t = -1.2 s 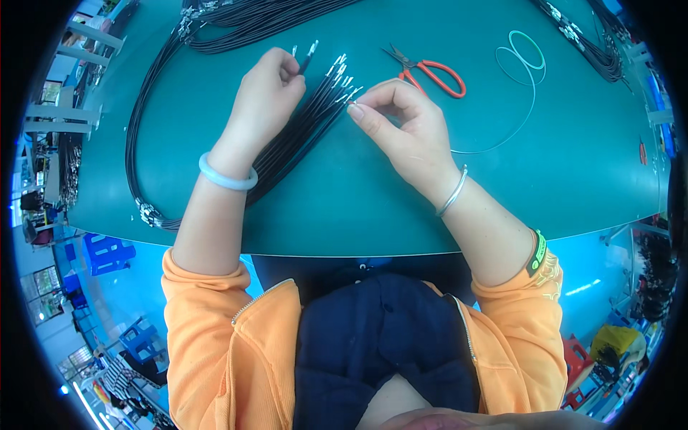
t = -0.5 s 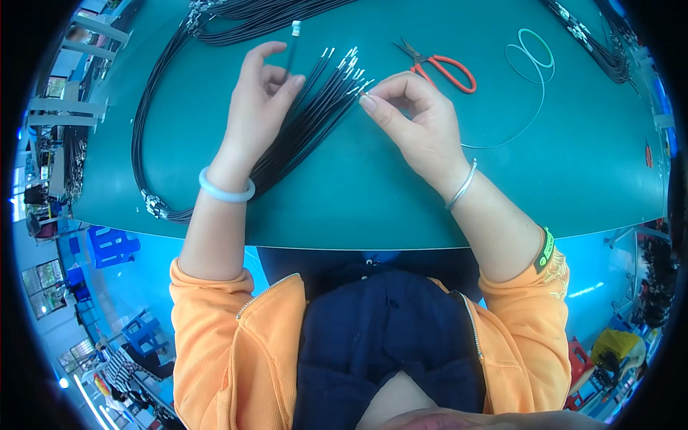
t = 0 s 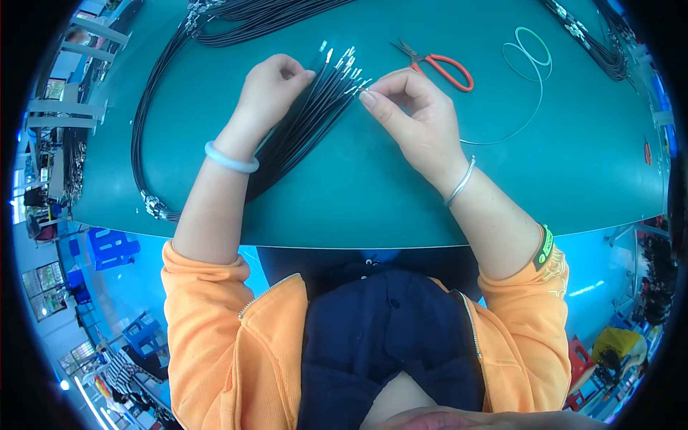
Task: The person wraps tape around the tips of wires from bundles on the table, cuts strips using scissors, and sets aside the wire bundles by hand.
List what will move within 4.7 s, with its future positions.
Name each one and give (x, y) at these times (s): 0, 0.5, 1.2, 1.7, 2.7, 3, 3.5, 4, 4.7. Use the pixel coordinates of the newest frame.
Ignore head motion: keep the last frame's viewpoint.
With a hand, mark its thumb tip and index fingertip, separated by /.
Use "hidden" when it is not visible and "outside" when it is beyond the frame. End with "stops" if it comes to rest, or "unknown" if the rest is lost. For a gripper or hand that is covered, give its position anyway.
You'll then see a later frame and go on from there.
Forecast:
black wire with white tip: (319, 75) (323, 63) (340, 103) (348, 110) (350, 109) (351, 108) (360, 107) (349, 111) (350, 117)
thin white-backed tape strip: (365, 90) (373, 89) (360, 101) (357, 101) (360, 97) (361, 96) (370, 99) (361, 101) (365, 106)
left hand: (307, 77)/(300, 71) (317, 61)/(346, 65) (334, 101)/(351, 103) (346, 115)/(348, 107) (345, 114)/(346, 104) (347, 114)/(345, 104) (348, 118)/(349, 111) (344, 120)/(344, 103) (344, 121)/(331, 96)
right hand: (366, 103)/(374, 95) (372, 103)/(377, 95) (365, 111)/(364, 105) (362, 116)/(358, 112) (364, 114)/(358, 111) (362, 110)/(358, 108) (364, 113)/(365, 109) stops

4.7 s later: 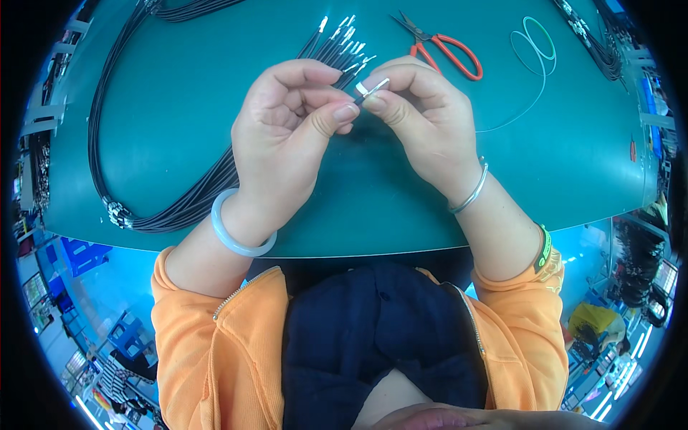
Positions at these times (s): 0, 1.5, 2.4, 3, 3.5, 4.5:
black wire with white tip: (357, 102) (356, 91) (362, 121) (255, 47) (300, 42) (300, 42)
thin white-backed tape strip: (372, 88) (370, 77) (366, 106) (416, 32) (380, 45) (359, 99)
left hand: (350, 108)/(332, 74) (351, 102)/(348, 102) (345, 118)/(354, 141) (261, 50)/(266, 28) (318, 77)/(327, 63) (357, 127)/(360, 109)
right hand: (370, 102)/(368, 90) (373, 98)/(373, 85) (372, 109)/(359, 98) (429, 58)/(399, 27) (389, 72)/(375, 55) (363, 122)/(359, 108)

